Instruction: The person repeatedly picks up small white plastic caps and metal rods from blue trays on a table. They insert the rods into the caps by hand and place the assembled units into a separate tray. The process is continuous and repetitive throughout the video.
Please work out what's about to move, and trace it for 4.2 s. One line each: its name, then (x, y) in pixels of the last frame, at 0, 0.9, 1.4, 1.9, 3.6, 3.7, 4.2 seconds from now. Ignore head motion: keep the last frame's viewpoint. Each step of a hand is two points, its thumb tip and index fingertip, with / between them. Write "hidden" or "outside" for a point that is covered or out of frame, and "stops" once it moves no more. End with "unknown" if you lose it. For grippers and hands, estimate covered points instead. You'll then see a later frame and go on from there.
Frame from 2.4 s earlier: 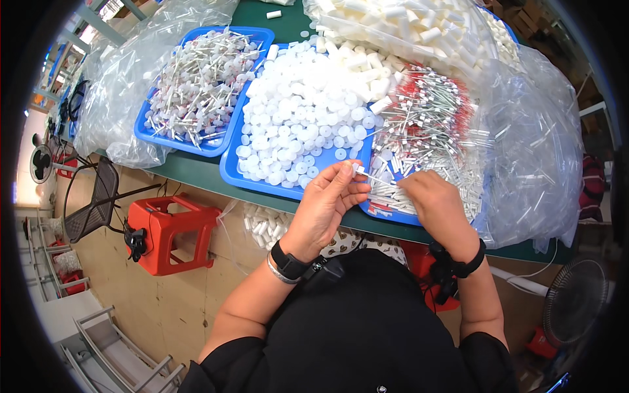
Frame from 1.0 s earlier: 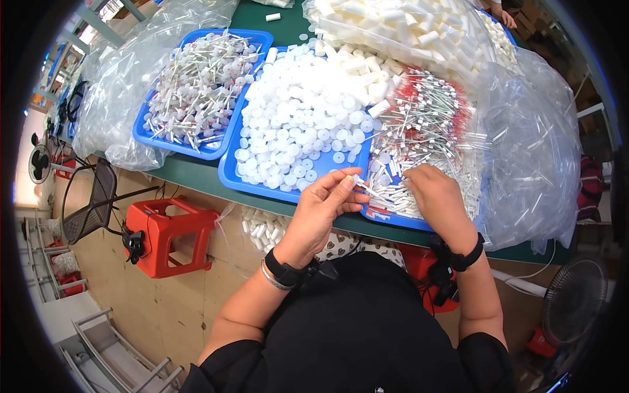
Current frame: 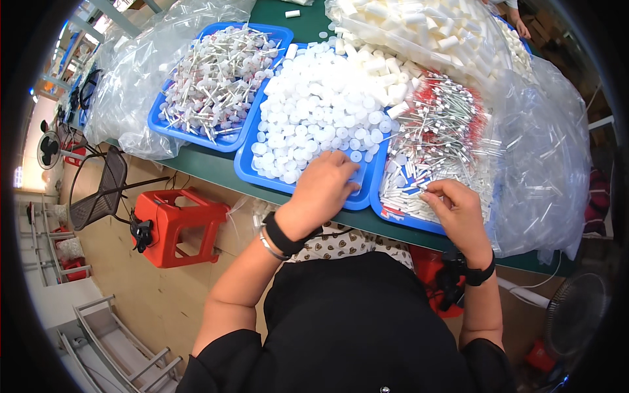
round white plastic cap: hidden (382, 187) (385, 189) (396, 199) (380, 180) (380, 181) (397, 198)
white-tipped metal rod: (423, 191) (402, 205) (401, 203) (405, 202) (396, 188) (396, 188) (401, 201)
left hand: (354, 182)/(356, 167) (371, 176)/(392, 184) (379, 186)/(393, 185) (389, 195)/(399, 194) (372, 176)/(383, 173) (372, 176)/(383, 174) (391, 198)/(400, 189)
right hand: (427, 197)/(432, 192) (412, 211)/(417, 207) (413, 213)/(418, 212) (415, 209)/(417, 208) (418, 200)/(419, 194) (419, 201)/(420, 196) (403, 213)/(403, 208)

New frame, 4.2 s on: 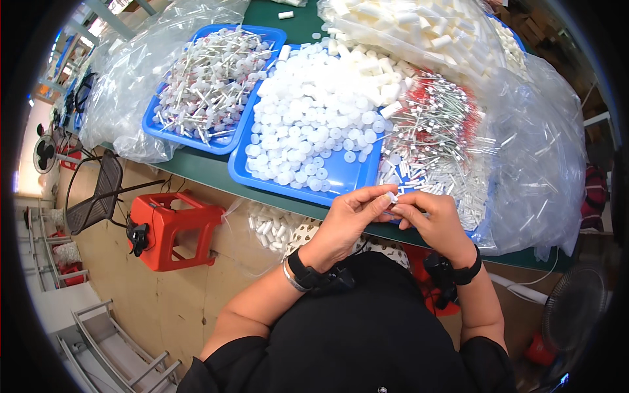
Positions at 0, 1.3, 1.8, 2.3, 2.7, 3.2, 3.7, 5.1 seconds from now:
round white plastic cap: hidden hidden (379, 185) (383, 188) (386, 190) (397, 196) (376, 181) (374, 178)
white-tipped metal rod: hidden hidden (400, 200) (401, 197) (400, 200) (403, 198) (385, 190) (392, 187)
left hand: (385, 198)/(394, 189) (347, 166)/(351, 153) (369, 176)/(382, 178) (374, 184)/(386, 184) (379, 186)/(389, 185) (390, 196)/(403, 194) (368, 176)/(378, 175) (365, 174)/(374, 172)
right hand: (398, 213)/(397, 207) (431, 185)/(432, 174) (413, 205)/(418, 199) (413, 204)/(419, 201) (413, 208)/(415, 204) (407, 204)/(410, 202) (421, 200)/(418, 196) (416, 199)/(417, 192)

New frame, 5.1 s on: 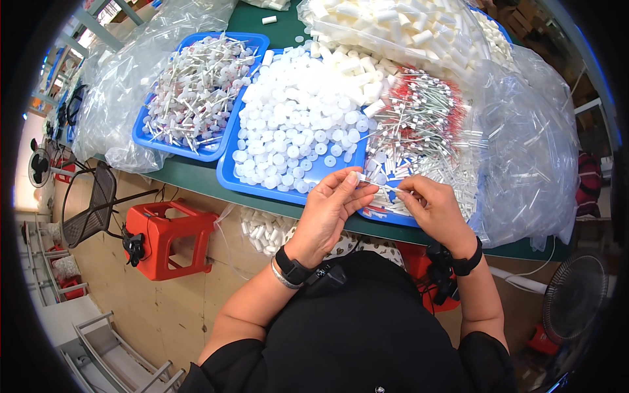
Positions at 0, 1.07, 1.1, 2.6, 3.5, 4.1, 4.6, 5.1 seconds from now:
white-tipped metal rod: hidden hidden hidden (392, 191) (393, 183) (405, 198) (413, 209) (403, 198)
left hand: (351, 173)/(360, 171) (230, 101)/(239, 92) (254, 106)/(255, 94) (365, 180)/(378, 179) (352, 180)/(361, 172) (357, 179)/(363, 172) (365, 185)/(373, 177) (370, 179)/(380, 172)
right hand: (403, 195)/(405, 189) (419, 173)/(415, 166) (418, 175)/(413, 167) (404, 203)/(403, 193) (403, 198)/(403, 185) (412, 208)/(415, 204) (423, 218)/(425, 215) (416, 206)/(420, 205)

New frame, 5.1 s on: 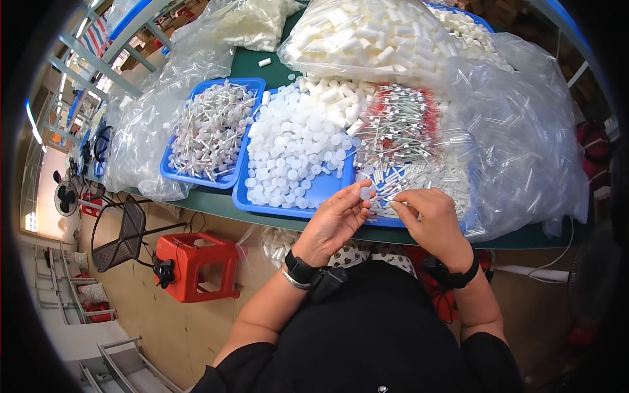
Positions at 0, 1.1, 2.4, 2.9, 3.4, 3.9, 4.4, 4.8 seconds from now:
round white plastic cap: (367, 193) (363, 189) (343, 168) (372, 191) (349, 182) hidden hidden hidden
white-tipped metal rod: (385, 200) hidden (366, 182) (380, 194) (357, 188) hidden hidden hidden
left hand: (355, 188)/(367, 182) (352, 187)/(363, 182) (332, 166)/(344, 162) (366, 193)/(371, 181) (334, 181)/(342, 173) (297, 169)/(300, 159) (320, 205)/(316, 199) (330, 183)/(335, 184)
right hand: (398, 206)/(402, 204) (406, 183)/(403, 182) (394, 204)/(397, 198) (390, 203)/(385, 208) (380, 202)/(379, 193) (408, 191)/(406, 190) (401, 188)/(405, 184) (397, 190)/(402, 183)

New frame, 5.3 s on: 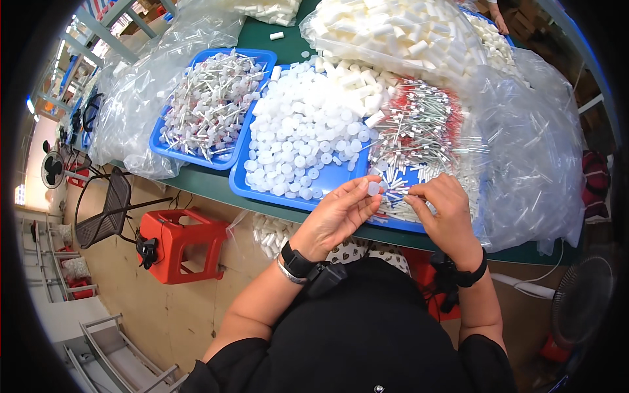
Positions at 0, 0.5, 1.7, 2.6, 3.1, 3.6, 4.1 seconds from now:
round white plastic cap: (374, 188) (377, 188) (386, 195) (362, 179) (360, 176) (366, 178) (382, 186)
white-tipped metal rod: (399, 195) (396, 195) (393, 197) (376, 188) (377, 183) (382, 184) (388, 190)
left hand: (362, 182)/(376, 179) (366, 183)/(379, 180) (379, 193)/(391, 193) (354, 174)/(366, 175) (352, 171)/(364, 171) (358, 174)/(366, 172) (376, 187)/(381, 179)
right hand: (411, 200)/(417, 196) (410, 202)/(416, 198) (398, 202)/(401, 202) (407, 191)/(406, 189) (400, 193)/(400, 188) (400, 194)/(402, 187) (397, 196)/(397, 193)

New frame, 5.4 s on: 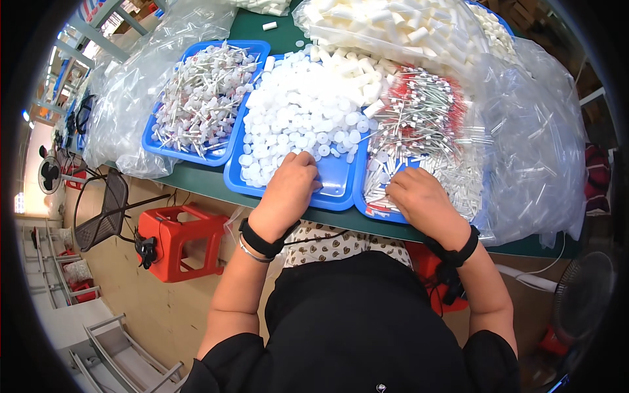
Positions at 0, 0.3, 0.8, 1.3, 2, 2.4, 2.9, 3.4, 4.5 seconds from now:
round white plastic cap: hidden hidden hidden (368, 185) (382, 187) (380, 187) (364, 176) (357, 171) hidden
white-tipped metal rod: hidden (399, 177) (399, 184) (390, 187) (388, 188) (387, 190) (374, 187) (375, 179) hidden
left hand: (316, 185)/(317, 178) (314, 186)/(312, 181) (325, 180)/(325, 175) (357, 177)/(364, 178) (373, 187)/(387, 185) (373, 183)/(388, 184) (352, 169)/(368, 171) (348, 167)/(361, 162) (211, 96)/(222, 86)
right hand: (398, 198)/(398, 195) (407, 181)/(409, 174) (408, 188)/(411, 182) (406, 194)/(408, 190) (400, 197)/(398, 191) (394, 197)/(393, 193) (407, 180)/(403, 176) (402, 191)/(400, 184) (420, 183)/(418, 173)

